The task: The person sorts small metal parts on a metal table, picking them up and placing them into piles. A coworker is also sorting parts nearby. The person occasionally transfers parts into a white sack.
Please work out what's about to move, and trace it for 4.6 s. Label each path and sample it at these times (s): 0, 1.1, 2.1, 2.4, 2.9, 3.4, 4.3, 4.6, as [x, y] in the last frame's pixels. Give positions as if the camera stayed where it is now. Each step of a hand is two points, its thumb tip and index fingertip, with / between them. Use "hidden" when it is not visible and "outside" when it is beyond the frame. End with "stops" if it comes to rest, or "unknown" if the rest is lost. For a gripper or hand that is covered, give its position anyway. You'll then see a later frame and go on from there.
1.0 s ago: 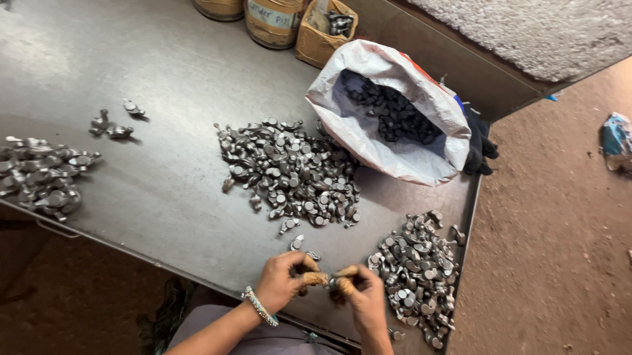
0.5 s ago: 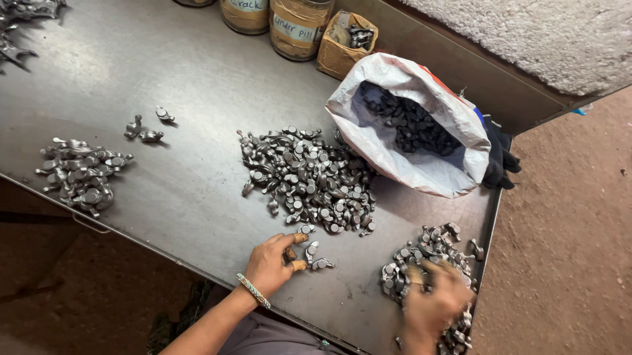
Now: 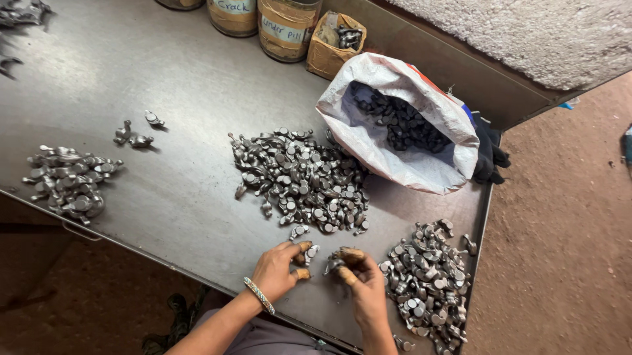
small steel rocker part: [334, 264] [414, 271] hidden hidden hidden hidden hidden hidden
small steel rocker part: [311, 253] [337, 261] [343, 270] [342, 275] [339, 285] hidden hidden hidden
small steel rocker part: [299, 232] [299, 232] [299, 232] [299, 232] [299, 232] [299, 232] [362, 277] [366, 282]
left hand: [309, 274]/[311, 245] [315, 267]/[304, 245] [331, 279]/[325, 260] [329, 275]/[327, 263] [332, 275]/[334, 281] [294, 238]/[285, 201] [296, 224]/[288, 198] [296, 224]/[286, 200]
right hand: [339, 269]/[343, 253] [411, 273]/[422, 269] [356, 273]/[360, 263] [355, 279]/[355, 267] [353, 281]/[352, 275] [428, 262]/[445, 263] [373, 274]/[372, 252] [376, 286]/[378, 255]

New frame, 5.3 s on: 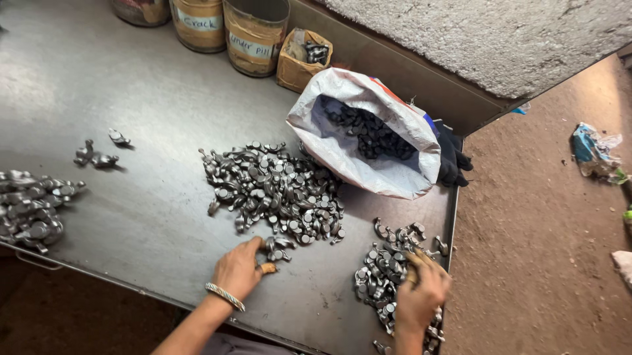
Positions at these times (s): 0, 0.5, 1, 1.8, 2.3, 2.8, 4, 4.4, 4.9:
small steel rocker part: hidden [325, 259] [314, 282] [342, 290] [325, 300] [318, 288] [320, 289] [322, 289] hidden
left hand: [270, 264]/[261, 243] [272, 261]/[261, 241] [276, 268]/[262, 242] [286, 267]/[270, 245] [315, 290]/[319, 267] [310, 273]/[309, 272] [327, 307]/[310, 286] [324, 310]/[307, 285] [276, 271]/[260, 239]
right hand: [408, 268]/[407, 253] [324, 268]/[334, 245] [315, 293]/[321, 277] [350, 290]/[347, 272] [336, 297]/[329, 276] [331, 300]/[331, 281] [330, 288]/[333, 275] [329, 289]/[332, 277] [432, 266]/[444, 267]

